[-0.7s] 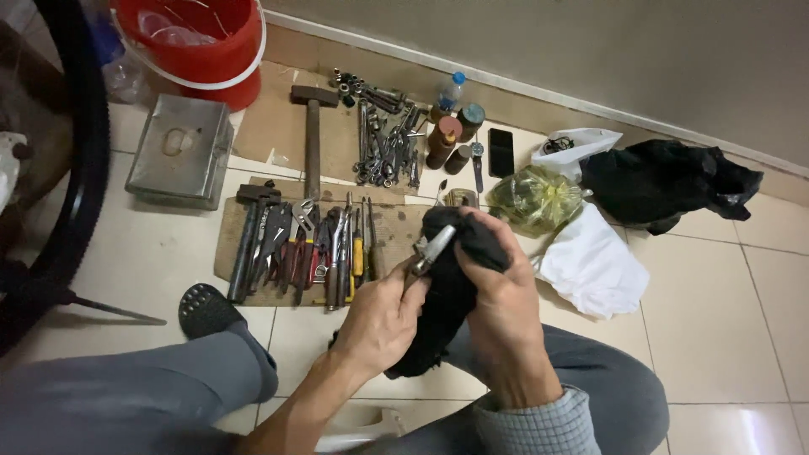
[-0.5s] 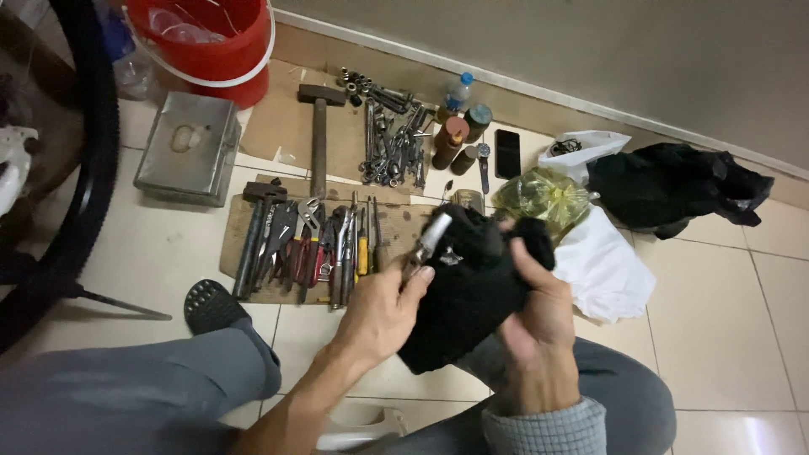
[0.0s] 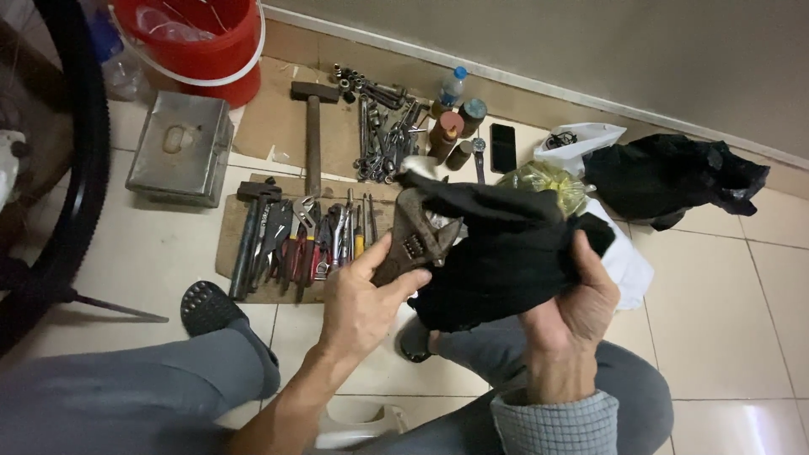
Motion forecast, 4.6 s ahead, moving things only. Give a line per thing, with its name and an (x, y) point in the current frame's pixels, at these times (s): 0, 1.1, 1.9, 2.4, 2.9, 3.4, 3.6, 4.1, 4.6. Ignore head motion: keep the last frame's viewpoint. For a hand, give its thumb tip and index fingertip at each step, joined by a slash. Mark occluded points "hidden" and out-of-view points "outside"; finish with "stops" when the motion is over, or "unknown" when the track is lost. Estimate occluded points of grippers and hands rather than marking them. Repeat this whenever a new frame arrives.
large rusty adjustable wrench: (399, 253) (418, 273) (418, 273) (420, 282) (423, 269) (430, 273) (427, 274) (415, 278) (419, 280)
black cloth rag: (499, 253) (453, 292) (458, 283) (479, 282) (492, 271) (486, 266) (520, 239) (460, 259) (467, 257)
left hand: (418, 274)/(399, 237) (436, 293)/(422, 254) (430, 292)/(415, 256) (444, 306)/(423, 263) (431, 288)/(435, 262) (436, 293)/(436, 266) (437, 295)/(427, 258) (441, 293)/(426, 246) (446, 298)/(433, 255)
right hand: (574, 231)/(573, 210) (450, 246)/(450, 259) (454, 264)/(455, 267) (500, 260)/(505, 264) (505, 242)/(512, 223) (508, 216)/(523, 204) (549, 185)/(559, 195) (489, 246)/(480, 228) (462, 254)/(480, 238)

